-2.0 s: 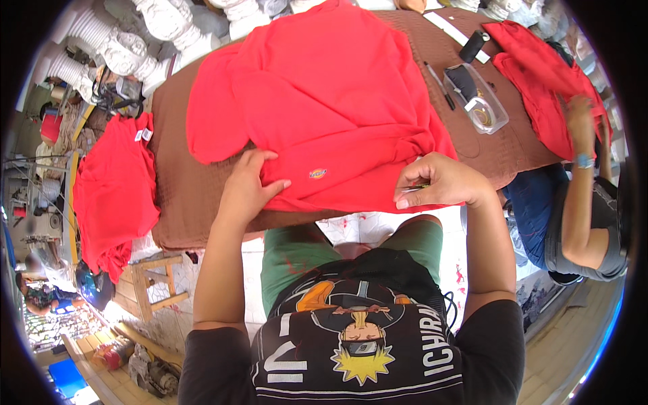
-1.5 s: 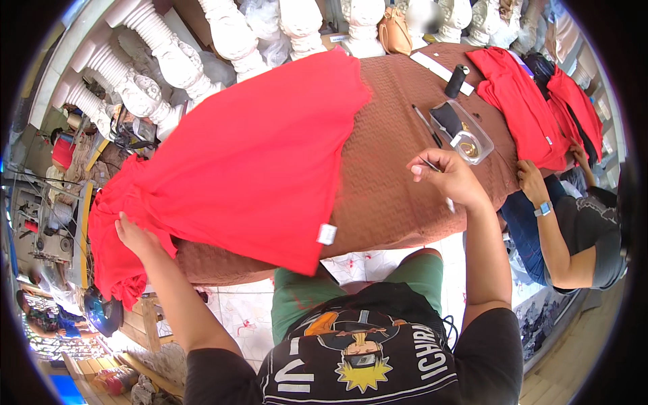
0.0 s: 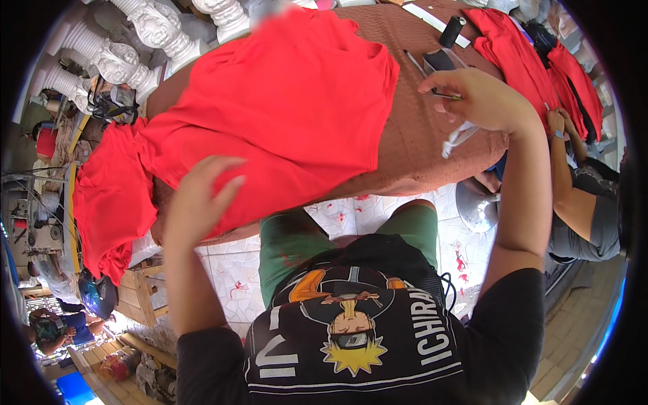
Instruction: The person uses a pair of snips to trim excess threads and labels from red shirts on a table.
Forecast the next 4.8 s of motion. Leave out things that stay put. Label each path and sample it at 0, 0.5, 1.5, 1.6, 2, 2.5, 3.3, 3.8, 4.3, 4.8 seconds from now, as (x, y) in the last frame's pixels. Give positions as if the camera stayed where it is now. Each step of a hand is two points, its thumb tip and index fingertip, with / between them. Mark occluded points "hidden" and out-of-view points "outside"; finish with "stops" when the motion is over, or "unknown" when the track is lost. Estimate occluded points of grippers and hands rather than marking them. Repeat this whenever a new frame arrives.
red long-sleeved shirt: (278, 116) (274, 117) (271, 116) (273, 116) (283, 119) (284, 115) (273, 125) (272, 127) stops
yellow-green thread snips: (446, 95) (384, 149) (380, 134) (383, 134) (406, 147) (387, 143) (395, 143) (407, 147) (378, 187) (369, 179)
left hand: (239, 181)/(237, 164) (342, 157)/(346, 147) (341, 157)/(343, 161) (347, 196)/(346, 202) (348, 181)/(350, 166) (341, 147)/(341, 145) (344, 173)/(335, 161) (341, 183)/(339, 175) (344, 196)/(347, 190) (341, 204)/(345, 199)
right hand: (444, 111)/(424, 94) (373, 156)/(363, 138) (364, 139)/(369, 146) (369, 140)/(370, 146) (388, 155)/(384, 144) (367, 147)/(369, 143) (374, 144)/(378, 142) (384, 150)/(389, 146) (369, 193)/(369, 176) (366, 183)/(366, 173)

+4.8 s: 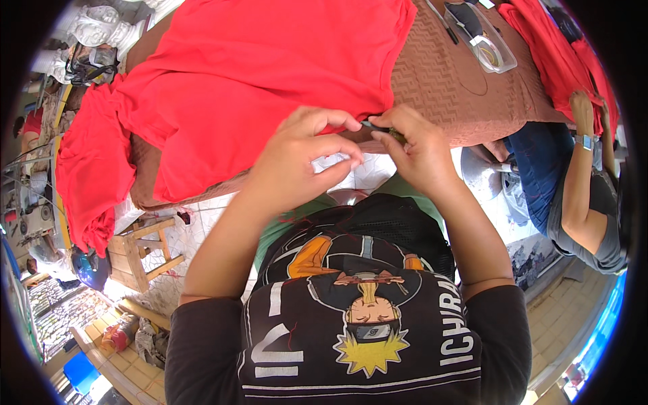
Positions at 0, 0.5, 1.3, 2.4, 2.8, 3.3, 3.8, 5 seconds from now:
red long-sleeved shirt: (263, 66) (267, 63) (267, 63) (272, 55) (276, 46) (269, 51) (271, 52) (273, 57)
yellow-green thread snips: (383, 130) (431, 56) (471, 80) (417, 105) (417, 99) (431, 80) (403, 91) (419, 88)
left hand: (348, 156)/(353, 151) (313, 146)/(310, 136) (300, 212)/(292, 197) (369, 101)/(383, 79) (359, 95)/(359, 66) (353, 95)/(357, 77) (356, 93)/(358, 79) (370, 106)/(365, 102)
right hand: (379, 134)/(380, 121) (438, 57)/(435, 31) (464, 88)/(453, 66) (399, 116)/(395, 89) (379, 109)/(381, 102) (398, 79)/(398, 81) (373, 97)/(375, 88) (404, 88)/(405, 73)

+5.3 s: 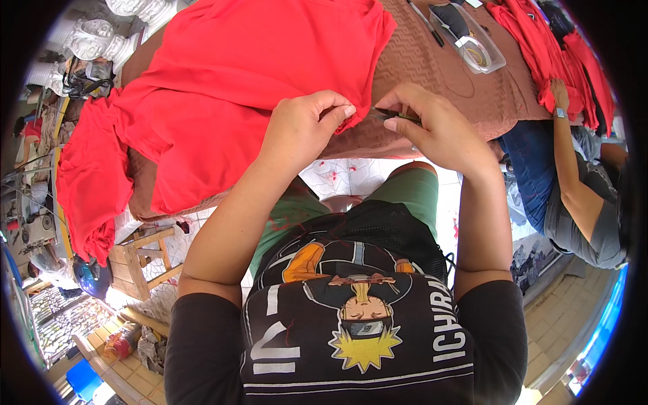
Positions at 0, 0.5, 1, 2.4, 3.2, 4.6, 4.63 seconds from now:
yellow-green thread snips: (398, 115) (379, 119) (388, 112) (398, 105) (384, 115) hidden hidden
left hand: (349, 111)/(345, 109) (351, 113)/(349, 108) (348, 103)/(348, 101) (340, 107)/(340, 106) (344, 108)/(343, 109) (348, 116)/(358, 109) (347, 110)/(358, 101)
right hand: (392, 122)/(389, 105) (379, 122)/(375, 110) (377, 122)/(377, 105) (383, 114)/(387, 92) (374, 122)/(379, 107) (560, 71)/(557, 52) (564, 78)/(561, 61)

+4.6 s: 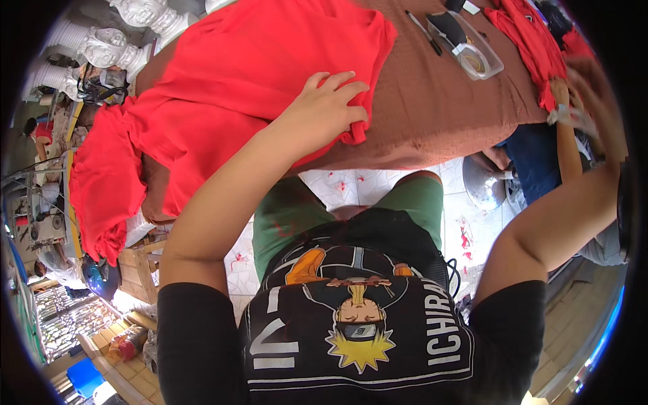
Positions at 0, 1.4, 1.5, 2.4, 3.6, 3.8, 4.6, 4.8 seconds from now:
red long-sleeved shirt: (263, 86) (245, 75) (247, 75) (252, 82) (254, 77) (251, 69) (256, 79) (256, 80)
yellow-green thread snips: hidden (393, 94) (391, 94) (391, 98) (396, 116) (429, 102) (377, 120) (381, 118)
left hand: (349, 119)/(359, 112) (349, 125)/(333, 100) (350, 117)/(334, 80) (333, 113)/(334, 111) (351, 137)/(358, 135) (342, 168)/(350, 150) (333, 119)/(340, 112) (329, 116)/(341, 112)
right hand: (554, 76)/(551, 59) (366, 75)/(361, 85) (366, 81)/(356, 93) (355, 105)/(360, 108) (383, 117)/(390, 101) (407, 100)/(417, 84) (353, 122)/(347, 107) (357, 118)/(350, 109)

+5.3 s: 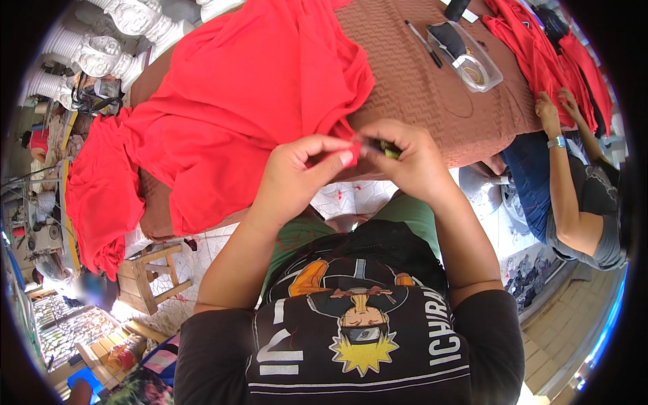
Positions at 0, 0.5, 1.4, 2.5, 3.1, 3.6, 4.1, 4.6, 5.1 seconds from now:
red long-sleeved shirt: (255, 101) (249, 90) (262, 99) (256, 88) (253, 109) (262, 116) stops
yellow-green thread snips: (383, 149) (390, 83) hidden (415, 74) (405, 155) (390, 161) (389, 175) (368, 171) (361, 168)
left hand: (346, 161)/(351, 152) (327, 88)/(320, 80) (300, 191)/(299, 179) (357, 51)/(350, 56) (315, 147)/(331, 132) (350, 170)/(345, 144) (335, 172)/(333, 164) (334, 177)/(334, 168) (334, 179)/(334, 171)
right hand: (363, 158)/(359, 136) (371, 91)/(374, 82) (511, 379)/(514, 366) (395, 78)/(395, 66) (404, 155)/(392, 137) (383, 167)/(369, 148) (379, 183)/(371, 164) (364, 179)/(360, 161) (359, 173)/(357, 158)

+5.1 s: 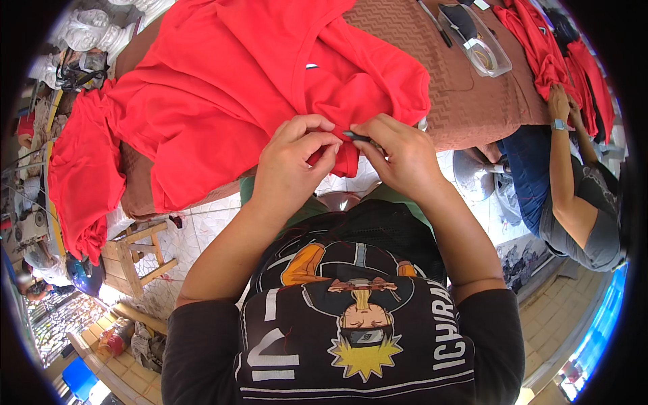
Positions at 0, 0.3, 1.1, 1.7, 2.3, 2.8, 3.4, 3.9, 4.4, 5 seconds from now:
yellow-green thread snips: (364, 141) (402, 119) (365, 133) (345, 134) (419, 133) (439, 104) (432, 106) (422, 116) (417, 120) (399, 134)
left hand: (335, 150)/(335, 142) (285, 179)/(268, 184) (319, 143)/(320, 135) (323, 152)/(322, 146) (318, 131)/(354, 104) (355, 135)/(356, 100) (353, 138)/(354, 120) (344, 127)/(341, 127) (348, 137)/(349, 127) (341, 113)/(336, 125)
right hand: (362, 146)/(361, 130) (385, 128)/(387, 105) (358, 141)/(356, 126) (351, 141)/(348, 127) (406, 137)/(401, 122) (412, 105)/(407, 101) (405, 108)/(401, 107) (398, 120)/(397, 115) (387, 129)/(390, 113) (365, 156)/(368, 127)

